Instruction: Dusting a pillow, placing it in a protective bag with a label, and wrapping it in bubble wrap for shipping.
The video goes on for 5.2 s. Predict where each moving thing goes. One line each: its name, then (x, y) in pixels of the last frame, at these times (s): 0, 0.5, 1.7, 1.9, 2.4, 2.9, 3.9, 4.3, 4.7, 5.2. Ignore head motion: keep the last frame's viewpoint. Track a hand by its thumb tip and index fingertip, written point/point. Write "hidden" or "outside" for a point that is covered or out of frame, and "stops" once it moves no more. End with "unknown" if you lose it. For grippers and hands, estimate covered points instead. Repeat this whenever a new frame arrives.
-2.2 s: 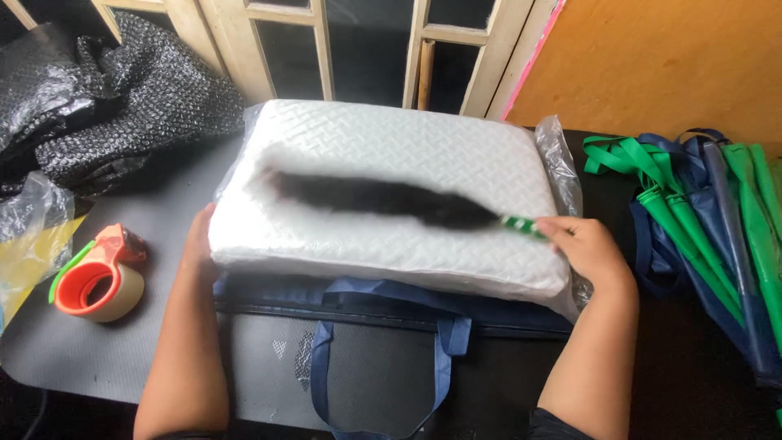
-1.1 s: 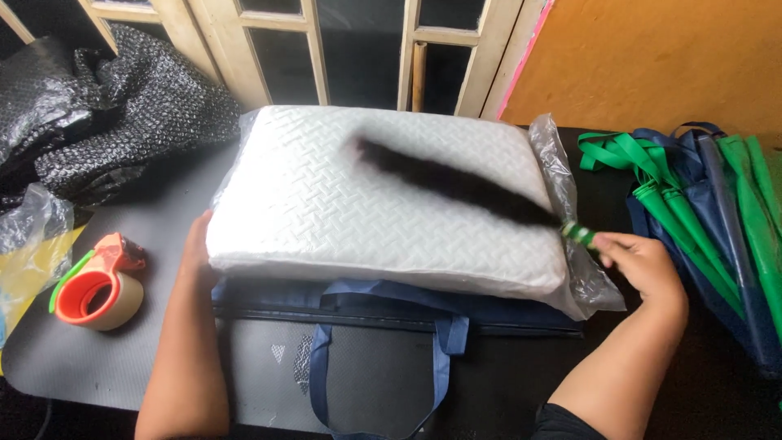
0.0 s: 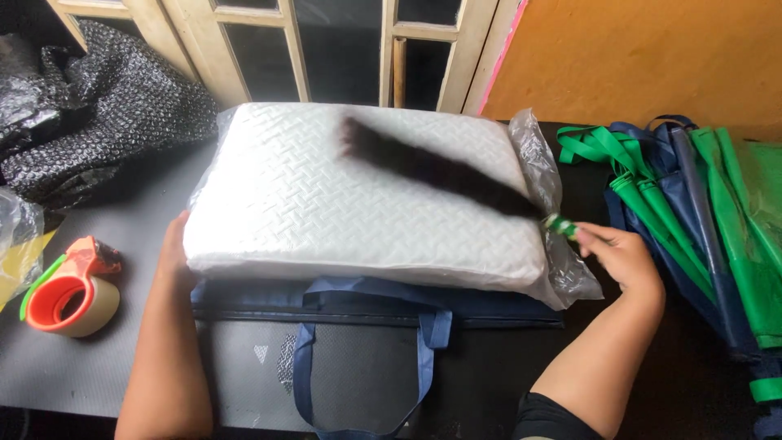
white pillow in plastic wrap: (369, 196) (371, 197) (383, 206) (383, 202) (439, 215) (462, 257) (542, 367) (579, 360) (513, 368) (520, 387)
feather duster: (470, 183) (670, 187) (681, 205) stops
navy zip bag with clear window: (370, 306) (370, 306) (370, 306) (377, 307) (332, 329) (328, 204) (371, 215) (332, 214) (282, 215) (297, 211)
left hand: (211, 228)/(212, 228) (211, 230)/(208, 233) (220, 233)/(221, 255) (233, 230)/(219, 243) (329, 309)/(338, 302) (288, 242)/(293, 241) (424, 302)/(437, 263) (336, 237)/(321, 209) (365, 311)/(353, 229) (383, 231)/(379, 228)
right hand: (579, 234)/(575, 223) (647, 236)/(670, 233) (542, 239)/(530, 253) (532, 232)/(535, 229) (443, 235)/(441, 216) (535, 227)/(526, 226) (548, 304)/(567, 340) (618, 373)/(638, 432) (499, 309)/(508, 333) (492, 361)/(514, 397)

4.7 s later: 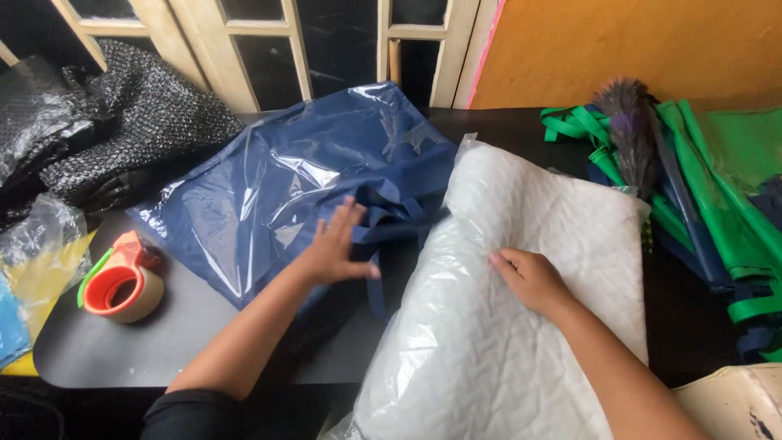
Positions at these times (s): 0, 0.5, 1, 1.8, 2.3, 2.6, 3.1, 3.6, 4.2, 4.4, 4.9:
white pillow in plastic wrap: (513, 306) (520, 314) (502, 316) (455, 296) (456, 269) (460, 265) (459, 267) (468, 244) (450, 239) (449, 230) (440, 228)
navy zip bag with clear window: (299, 196) (306, 200) (294, 192) (307, 196) (313, 193) (312, 193) (317, 196) (310, 196) (322, 180) (324, 173) (329, 180)
left hand: (380, 275)/(362, 205) (386, 212)/(381, 210) (346, 153)/(350, 133) (348, 267)/(346, 233) (327, 293)/(342, 287) (306, 280)/(307, 275) (331, 313)/(318, 302) (308, 331)/(302, 323) (256, 294)/(265, 293) (280, 293)/(281, 292) (291, 303)/(281, 293)
right hand: (496, 258)/(506, 278) (495, 296)/(515, 324) (468, 299)/(489, 327) (452, 185)/(470, 199) (447, 190)/(463, 205) (446, 195)/(463, 211) (443, 199)/(463, 216) (378, 377)/(339, 366) (349, 296)/(334, 281) (327, 276)/(319, 270) (387, 341)/(370, 309)

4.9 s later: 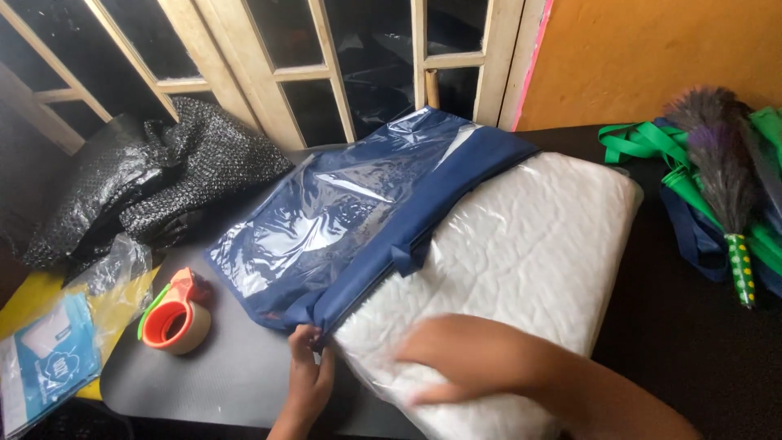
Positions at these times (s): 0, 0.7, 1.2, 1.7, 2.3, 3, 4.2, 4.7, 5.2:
white pillow in plastic wrap: (477, 281) (468, 277) (406, 237) (374, 268) (388, 260) (384, 266) (378, 250) (377, 247) (424, 231)
navy zip bag with clear window: (367, 220) (362, 224) (354, 231) (350, 237) (355, 242) (362, 251) (383, 275) (381, 265) (429, 248)
left hand: (326, 347)/(317, 337) (329, 337)/(335, 334) (371, 367)/(372, 359) (253, 362)/(250, 360) (332, 306)/(341, 287) (526, 384)/(550, 365) (347, 400)/(352, 383) (292, 356)/(241, 310) (294, 326)/(290, 281)
right hand: (415, 410)/(399, 369) (458, 387)/(480, 396) (359, 335)/(364, 324) (463, 340)/(436, 307) (537, 222)/(546, 198) (542, 211)/(553, 223) (545, 280)/(533, 259) (530, 233)/(539, 212) (581, 233)/(586, 220)

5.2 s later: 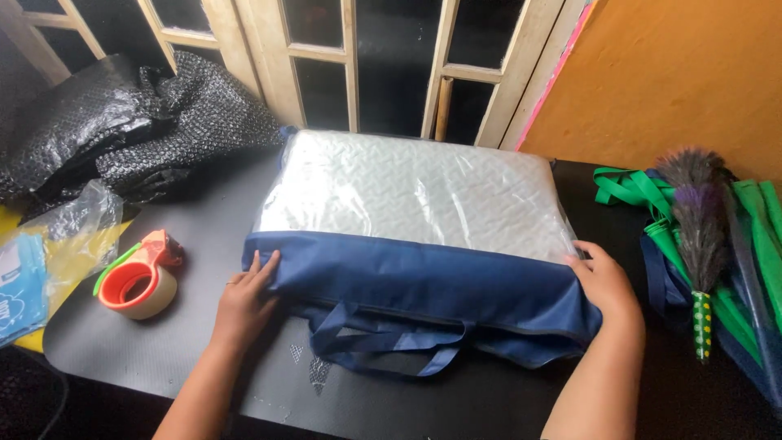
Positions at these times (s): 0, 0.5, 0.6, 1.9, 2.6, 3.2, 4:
orange tape dispenser: (138, 282) (138, 282) (138, 282) (138, 282) (138, 282) (128, 226) (126, 232)
clear plastic bag of labels: (46, 263) (46, 263) (46, 263) outside (137, 271) (135, 229) outside
left hand: (270, 299)/(274, 253) (247, 300)/(230, 258) (245, 296)/(235, 259) outside (123, 341)/(57, 318) (137, 249)/(73, 247) outside
right hand: (567, 255)/(573, 244) (478, 312)/(473, 299) (439, 338)/(434, 325) (462, 302)/(447, 293) stops

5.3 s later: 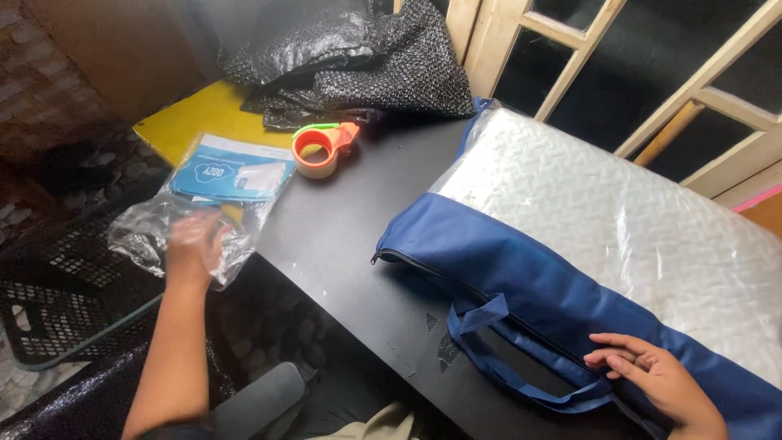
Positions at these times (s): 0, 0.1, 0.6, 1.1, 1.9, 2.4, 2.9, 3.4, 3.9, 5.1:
clear plastic bag of labels: (208, 205) (212, 199) (210, 181) (215, 172) (212, 165) (222, 195) (329, 160) (320, 234) (309, 247) (289, 276)
left hand: (218, 225)/(217, 214) (221, 222)/(229, 194) (245, 190)/(236, 171) (243, 172)/(232, 131) (228, 174)/(230, 173) (221, 194)/(221, 175) (316, 175)/(317, 150) (311, 257)/(325, 237) (303, 273)/(317, 255) outside/(1, 374)
right hand: (608, 357)/(590, 338) (608, 357)/(590, 339) (602, 359)/(585, 341) (602, 359)/(584, 341) (600, 358)/(582, 342) (599, 360)/(580, 341) (597, 356)/(582, 332) (594, 359)/(579, 333) (568, 354)/(557, 342) (346, 261)/(349, 227)

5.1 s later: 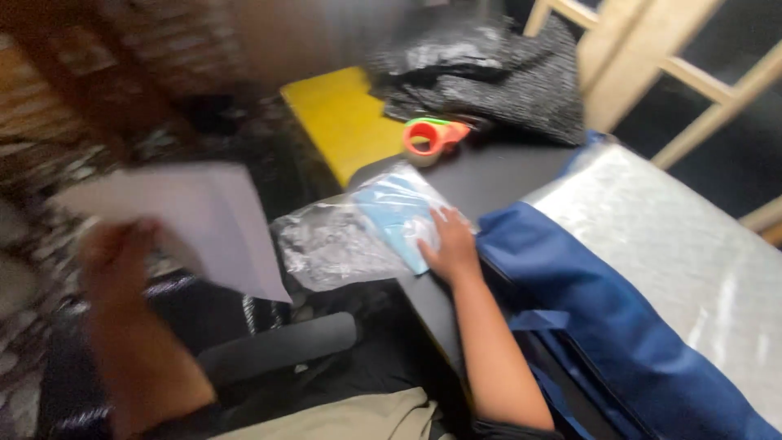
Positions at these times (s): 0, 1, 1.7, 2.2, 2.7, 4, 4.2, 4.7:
navy zip bag with clear window: (617, 299) (643, 326) (684, 347) (685, 349) (658, 332) (667, 341) stops
clear plastic bag of labels: (373, 230) (437, 260) (437, 260) (437, 260) (385, 234) (380, 228) stops
blue and white label card: (195, 226) outside (608, 377) (676, 318) (706, 295) stops
left hand: (153, 226)/(156, 232) (510, 339)/(539, 359) (596, 394)/(605, 382) (501, 409)/(508, 392) (429, 254)/(424, 209) (460, 238)/(457, 233) (459, 239)/(455, 231) (466, 243)/(462, 235)
right hand: (418, 239)/(430, 210) outside (637, 413)/(626, 405) (563, 357)/(607, 348) (528, 314)/(534, 319) (446, 255)/(451, 251) (453, 265)/(455, 260) (482, 288)/(479, 289)

